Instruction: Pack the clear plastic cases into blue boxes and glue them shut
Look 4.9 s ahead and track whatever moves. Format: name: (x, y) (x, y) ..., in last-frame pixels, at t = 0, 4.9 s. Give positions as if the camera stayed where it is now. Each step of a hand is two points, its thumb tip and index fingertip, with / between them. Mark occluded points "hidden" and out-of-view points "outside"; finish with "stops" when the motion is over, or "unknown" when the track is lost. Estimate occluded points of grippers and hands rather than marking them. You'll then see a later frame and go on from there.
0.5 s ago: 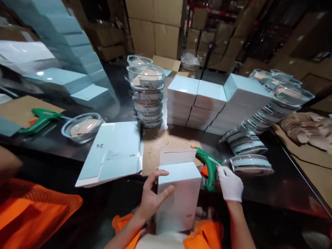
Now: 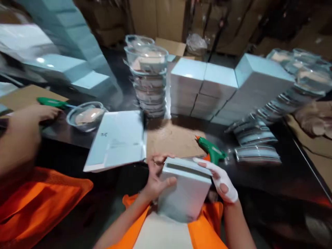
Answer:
green hot glue gun: (212, 150) (200, 185)
left hand: (174, 180)/(163, 158) (184, 177)/(182, 170)
right hand: (221, 190)/(197, 168) (191, 188)/(192, 186)

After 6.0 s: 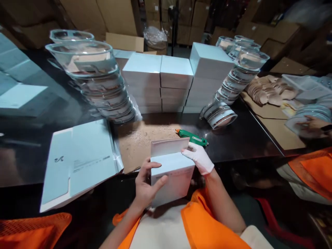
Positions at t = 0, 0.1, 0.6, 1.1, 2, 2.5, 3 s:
light blue cardboard box: (171, 176) (171, 179) (167, 183) (160, 168) (179, 56) stops
light blue cardboard box: (80, 160) (80, 160) (80, 160) (80, 160) (80, 160) (94, 166) (110, 173)
left hand: (165, 175)/(157, 169) (164, 172)/(156, 166) (159, 171)/(155, 170) (127, 154)/(126, 146) (73, 148)/(35, 155) unknown
right hand: (180, 150)/(180, 146) (180, 151)/(177, 147) (179, 167)/(174, 165) (180, 178)/(175, 182) (180, 130)/(178, 123) (178, 119)/(175, 113) (219, 145)/(221, 138)

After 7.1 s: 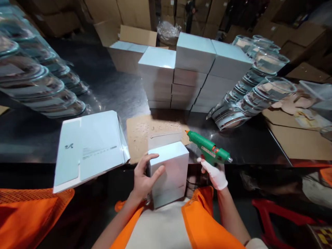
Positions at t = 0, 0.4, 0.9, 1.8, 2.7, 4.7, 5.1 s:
green hot glue gun: (209, 148) (198, 140) stops
light blue cardboard box: (169, 173) (171, 174) (175, 178) (179, 153) (158, 161) (171, 155) (171, 157)
clear plastic case: (231, 120) (231, 120) (231, 120) (231, 120) (225, 126) hidden hidden
left hand: (162, 165)/(157, 157) (161, 167)/(157, 159) (162, 168)/(151, 153) unknown
right hand: (199, 157)/(198, 158) (202, 140)/(202, 144) (198, 184)/(182, 160) (191, 173)/(188, 175) (223, 130)/(231, 121) (190, 147)/(197, 136) (197, 153)/(203, 154)

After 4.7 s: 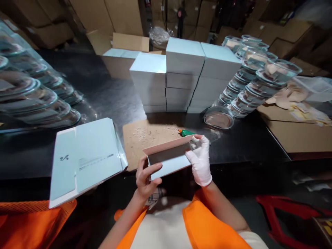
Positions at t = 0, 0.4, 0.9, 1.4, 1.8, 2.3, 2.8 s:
green hot glue gun: (187, 133) (196, 141) (210, 139) (190, 170) (197, 158) (197, 141) (195, 139)
light blue cardboard box: (169, 159) (169, 161) (162, 177) (170, 180) (169, 176) (167, 176) (172, 180)
left hand: (160, 178)/(158, 166) (165, 177)/(160, 166) (154, 169)/(150, 163) (169, 167)/(166, 160) (164, 167)/(161, 162) (158, 167)/(155, 162) (158, 166)/(147, 154)
right hand: (187, 150)/(193, 138) (196, 154)/(202, 154) (198, 155)/(203, 155) (182, 183)/(186, 179) (191, 171)/(196, 172) (199, 139)/(199, 149) (193, 156)/(179, 149)

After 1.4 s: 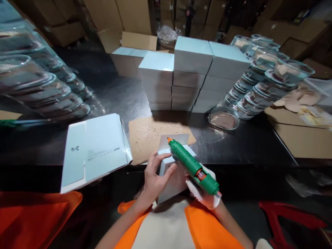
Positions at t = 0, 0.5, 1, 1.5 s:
green hot glue gun: (193, 167) (200, 156) (201, 140) (199, 137)
left hand: (172, 164)/(169, 157) (167, 163)/(165, 158) (162, 163)/(158, 158) (162, 161)/(152, 149)
right hand: (184, 180)/(188, 176) (193, 169)/(198, 171) (203, 138)/(202, 149) (196, 153)/(182, 147)

